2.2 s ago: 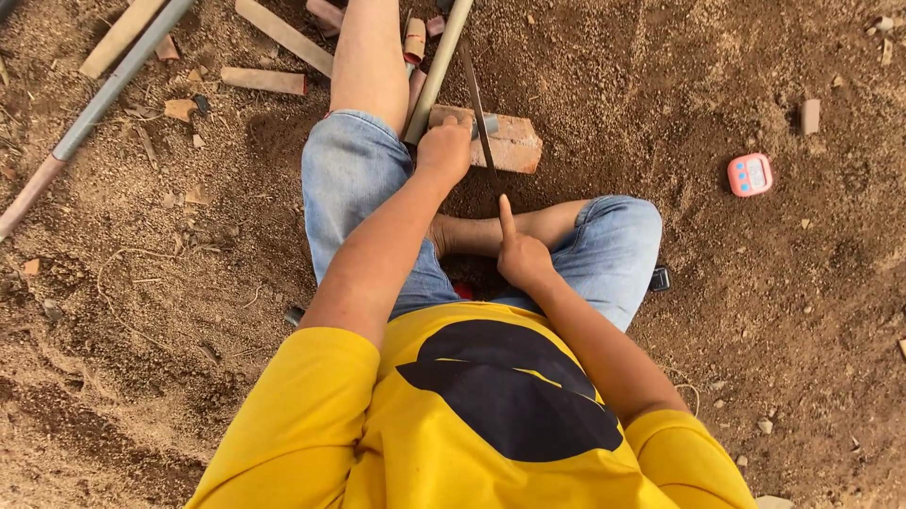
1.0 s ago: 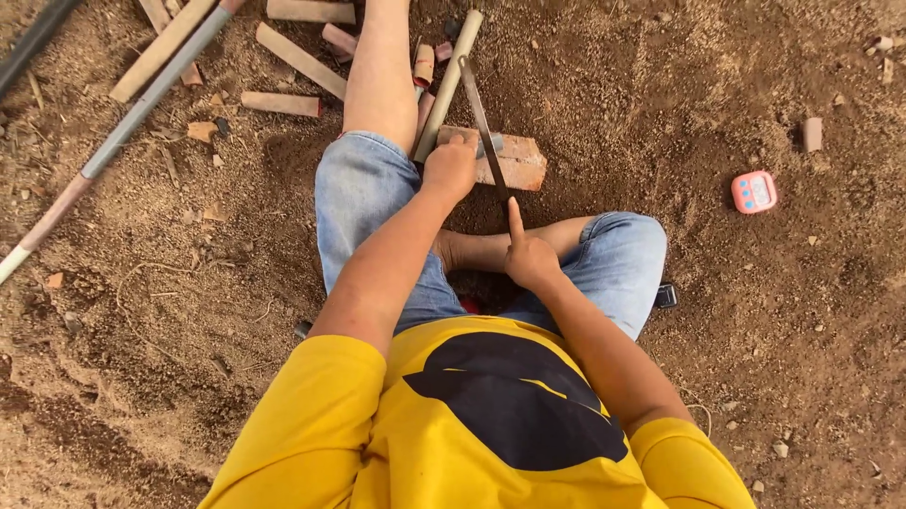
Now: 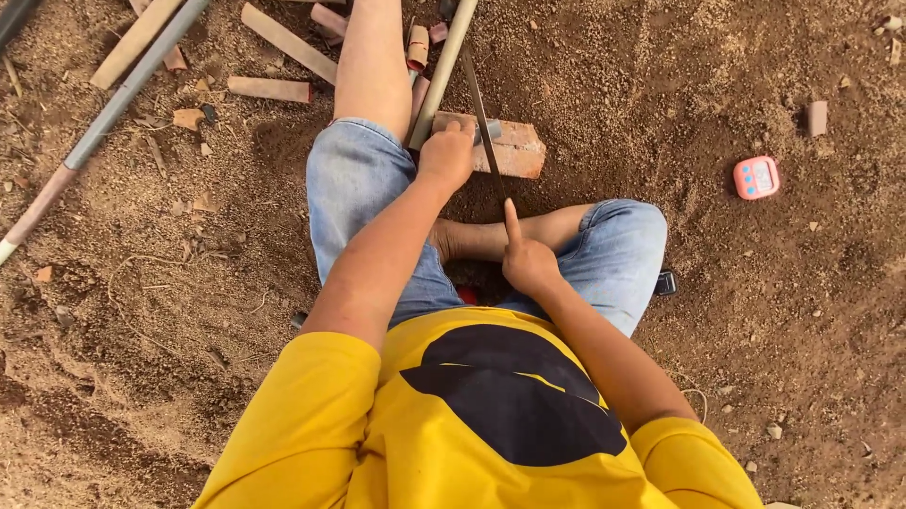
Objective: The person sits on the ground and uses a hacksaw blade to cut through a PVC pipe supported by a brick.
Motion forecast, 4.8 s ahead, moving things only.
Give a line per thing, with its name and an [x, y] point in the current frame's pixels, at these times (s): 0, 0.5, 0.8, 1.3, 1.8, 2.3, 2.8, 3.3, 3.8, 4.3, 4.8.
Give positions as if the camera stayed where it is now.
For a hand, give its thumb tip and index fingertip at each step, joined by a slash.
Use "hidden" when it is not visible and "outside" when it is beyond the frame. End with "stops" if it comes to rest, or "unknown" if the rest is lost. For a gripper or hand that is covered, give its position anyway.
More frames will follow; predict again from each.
hacksaw blade: [484, 127] [485, 133] [481, 122] [480, 110] [479, 105] [475, 108] [477, 105] [477, 106] [477, 108] [478, 115] [478, 118]
right hand: [514, 245]/[511, 201] [512, 253]/[507, 208] [501, 239]/[499, 193] [505, 219]/[504, 174] [498, 211]/[500, 168] [498, 210]/[499, 165] [501, 211]/[501, 163] [499, 217]/[501, 168] [499, 222]/[502, 171] [500, 225]/[502, 177] [500, 233]/[498, 186]

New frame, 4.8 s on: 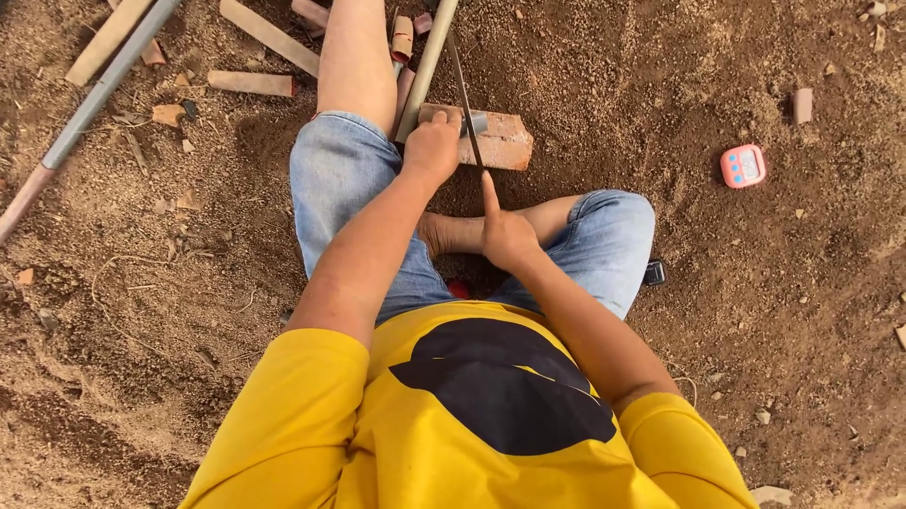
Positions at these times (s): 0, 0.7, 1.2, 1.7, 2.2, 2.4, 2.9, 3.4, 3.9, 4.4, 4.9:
hacksaw blade: [466, 106] [460, 90] stops
right hand: [492, 223]/[488, 176] [485, 203]/[485, 151] [486, 200]/[484, 147] [489, 204]/[490, 153] [485, 219]/[482, 169] [486, 213]/[485, 161] [485, 203]/[484, 154] [487, 201]/[487, 154] [483, 209]/[483, 160] stops

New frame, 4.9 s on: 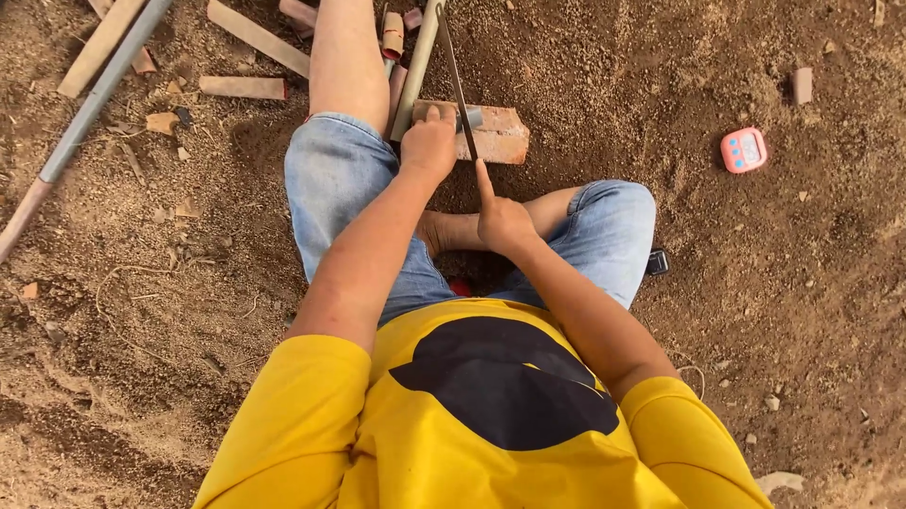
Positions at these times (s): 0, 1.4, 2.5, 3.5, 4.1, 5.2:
hacksaw blade: [457, 88] [465, 128] [462, 116] [465, 135] [479, 109] [482, 118]
gray PVC pipe piece with elbow: [463, 120] [462, 124] [461, 118] [455, 131] [466, 151] [466, 151]
left hand: [440, 137]/[444, 114] [439, 139]/[443, 116] [440, 135]/[445, 106] [450, 153]/[443, 118] [529, 204]/[508, 216] [282, 231]/[290, 209]
right hand: [487, 208]/[482, 162] [496, 241]/[490, 196] [495, 236]/[491, 189] [504, 241]/[498, 194] [516, 224]/[506, 176] [511, 236]/[510, 189]

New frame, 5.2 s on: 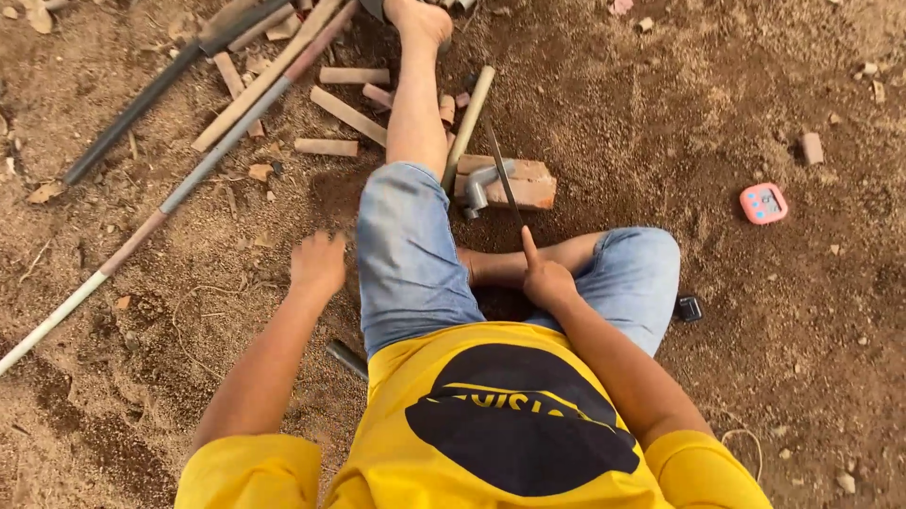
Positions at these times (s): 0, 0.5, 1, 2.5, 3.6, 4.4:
hacksaw blade: [503, 171] [488, 174] [491, 176] [482, 151] [478, 146] [485, 172]
left hand: [334, 259]/[342, 243] [349, 325]/[360, 330] [474, 271]/[477, 249] [464, 186]/[467, 168] stops
right hand: [532, 272]/[529, 229] [522, 267]/[518, 225] [523, 272]/[519, 230] [507, 248]/[504, 207] [506, 243]/[502, 202] [516, 272]/[508, 229]

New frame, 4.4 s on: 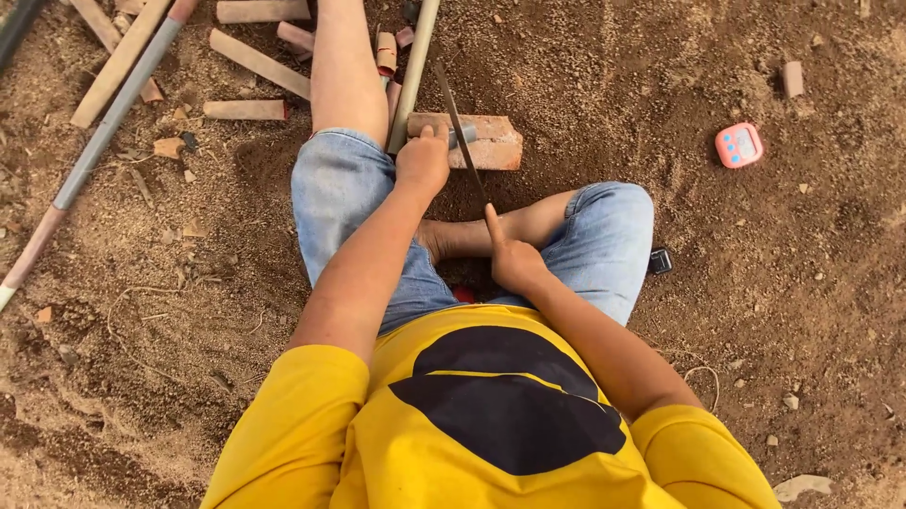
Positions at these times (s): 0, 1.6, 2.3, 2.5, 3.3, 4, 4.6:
hacksaw blade: [460, 136] [483, 122] [489, 141] [480, 164] [468, 141] [474, 147] [464, 128]
gray PVC pipe piece with elbow: [456, 137] [459, 166] [459, 166] [459, 166] [459, 166] [464, 147] [465, 143]
right hand: [500, 251]/[490, 204] [525, 240]/[519, 187] [533, 256]/[524, 203] [530, 267]/[520, 215] [518, 257]/[508, 205] [508, 254]/[505, 208] [495, 239]/[491, 195]

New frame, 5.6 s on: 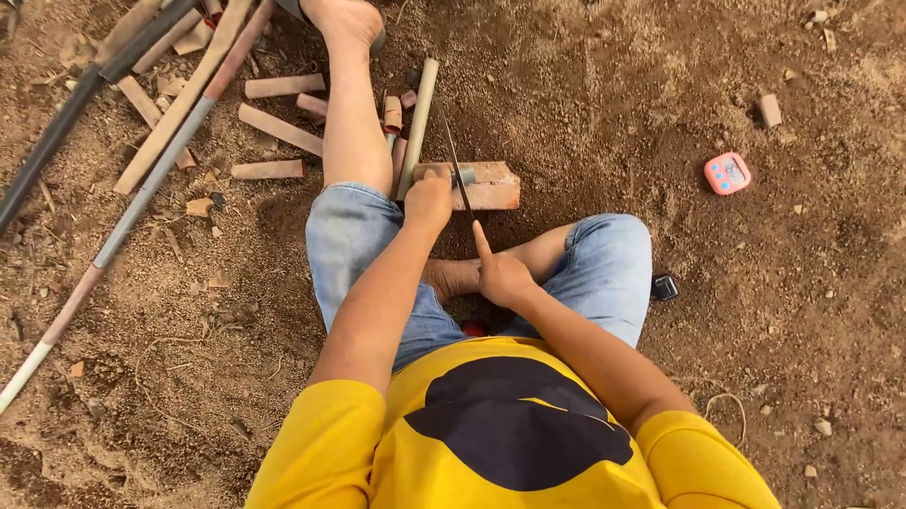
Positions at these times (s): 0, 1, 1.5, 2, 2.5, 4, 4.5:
hacksaw blade: [457, 168] [449, 145] [451, 156] [465, 193] [454, 151] [459, 172] [467, 189]
right hand: [487, 268]/[479, 228] [486, 252]/[475, 204] [491, 259]/[479, 215] [501, 292]/[488, 246] [492, 253]/[483, 208] [494, 274]/[485, 230] [500, 280]/[491, 237]

